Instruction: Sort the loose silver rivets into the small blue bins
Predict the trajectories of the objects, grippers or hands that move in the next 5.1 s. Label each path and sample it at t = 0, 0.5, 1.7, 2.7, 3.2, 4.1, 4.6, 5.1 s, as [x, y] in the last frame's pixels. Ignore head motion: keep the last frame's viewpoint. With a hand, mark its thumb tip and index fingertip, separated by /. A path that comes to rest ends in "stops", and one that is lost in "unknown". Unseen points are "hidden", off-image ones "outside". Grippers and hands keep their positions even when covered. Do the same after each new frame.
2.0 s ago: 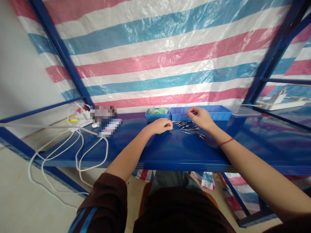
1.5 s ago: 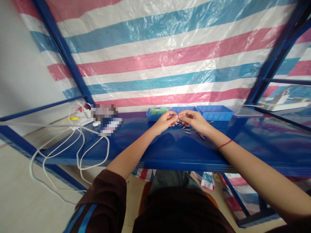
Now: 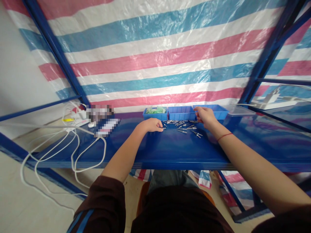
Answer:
silver rivet: hidden hidden [174, 118] [176, 117] [202, 104] hidden hidden hidden
left hand: [162, 132]/[162, 129] [167, 128]/[168, 129] [174, 117]/[173, 117] [175, 118]/[175, 121] [169, 122]/[171, 120] [171, 125]/[171, 121] [170, 125]/[172, 120] [167, 122]/[171, 121]
right hand: [194, 108]/[195, 110] [179, 119]/[178, 123] [173, 120]/[173, 121] [176, 116]/[178, 119] [204, 104]/[202, 107] [184, 121]/[184, 123] [197, 122]/[191, 121] [195, 123]/[187, 122]

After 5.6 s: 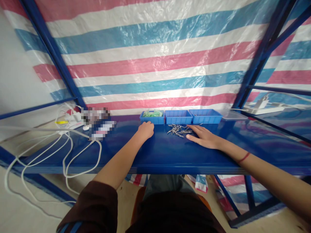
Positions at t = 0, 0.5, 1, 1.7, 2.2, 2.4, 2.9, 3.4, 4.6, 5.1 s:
silver rivet: hidden hidden hidden [196, 127] [186, 123] [181, 122] [175, 118] [176, 117] hidden hidden
left hand: [151, 129]/[153, 128] [162, 129]/[163, 131] [175, 132]/[176, 133] [180, 129]/[181, 127] [179, 129]/[180, 126] [178, 125]/[178, 121] [174, 119]/[175, 121] [176, 120]/[176, 121] [181, 129]/[183, 130] [181, 124]/[183, 124]
right hand: [187, 136]/[186, 126] [182, 131]/[183, 124] [198, 127]/[194, 127] [201, 128]/[199, 130] [198, 127]/[197, 128] [186, 124]/[185, 124] [176, 117]/[176, 117] [177, 116]/[176, 116] [200, 134]/[204, 135] [180, 118]/[181, 120]

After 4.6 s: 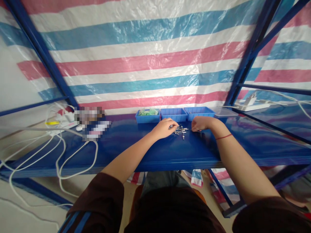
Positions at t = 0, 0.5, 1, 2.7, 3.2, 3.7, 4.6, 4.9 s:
left hand: [176, 127]/[179, 127] [177, 121]/[178, 122] [176, 121]/[176, 122] [172, 121]/[173, 119] [172, 122]/[174, 119] [166, 119]/[167, 116] [172, 120]/[173, 124] [172, 121]/[172, 122]
right hand: [195, 131]/[198, 132] [175, 116]/[176, 118] [172, 116]/[173, 117] unknown

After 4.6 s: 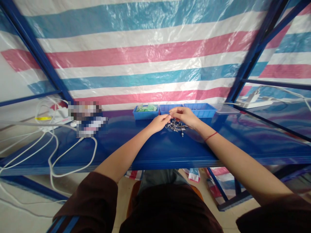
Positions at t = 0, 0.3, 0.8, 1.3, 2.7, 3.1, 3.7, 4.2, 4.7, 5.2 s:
silver rivet: [170, 115] [170, 115] [170, 110] [182, 107] hidden hidden hidden hidden hidden hidden
silver rivet: hidden hidden hidden hidden [172, 113] [172, 113] [171, 115] [189, 106] hidden hidden
left hand: [171, 116]/[172, 120] [171, 117]/[171, 119] [170, 114]/[169, 113] [170, 119]/[171, 117] [171, 114]/[174, 117] [173, 115]/[174, 116] [171, 113]/[170, 113] [170, 116]/[171, 114] [171, 118]/[173, 118] [172, 120]/[174, 120]
right hand: [170, 114]/[170, 113] [169, 113]/[170, 114] [172, 112]/[173, 115] [181, 112]/[180, 114] [172, 112]/[171, 113] [172, 111]/[172, 112] [170, 117]/[170, 121] [191, 104]/[189, 108] [182, 121]/[183, 121] [181, 118]/[184, 119]

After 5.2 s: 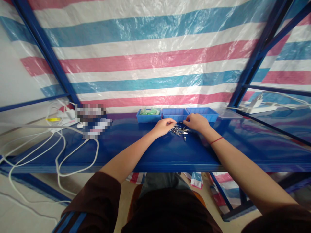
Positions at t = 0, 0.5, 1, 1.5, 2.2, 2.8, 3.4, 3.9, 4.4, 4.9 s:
silver rivet: hidden hidden [175, 119] [175, 117] [174, 116] [173, 118] [186, 110] hidden hidden hidden
left hand: [175, 124]/[177, 124] [175, 125]/[176, 124] [175, 123]/[175, 123] [176, 121]/[176, 123] [174, 119]/[175, 119] [174, 117]/[172, 120] [175, 120]/[174, 123] [180, 129]/[178, 124] [179, 133]/[177, 127] [177, 130]/[177, 128]
right hand: [183, 122]/[186, 123] [183, 125]/[183, 126] [176, 119]/[176, 121] [175, 117]/[174, 118] [175, 116]/[173, 117] [174, 120]/[174, 124] [189, 110]/[186, 113] [184, 136]/[179, 130] [178, 129]/[175, 130] [178, 126]/[175, 127]

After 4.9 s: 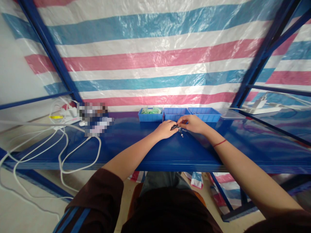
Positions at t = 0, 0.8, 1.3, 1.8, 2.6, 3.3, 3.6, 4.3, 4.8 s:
left hand: [179, 129]/[178, 128] [175, 115]/[174, 117] [176, 115]/[176, 115] [175, 116]/[176, 114] [178, 127]/[178, 127] [183, 134]/[183, 135] [183, 134]/[184, 135] [181, 134]/[180, 135] [176, 120]/[176, 118]
right hand: [180, 125]/[177, 127] [177, 120]/[176, 121] [177, 120]/[175, 121] [178, 117]/[180, 117] unknown

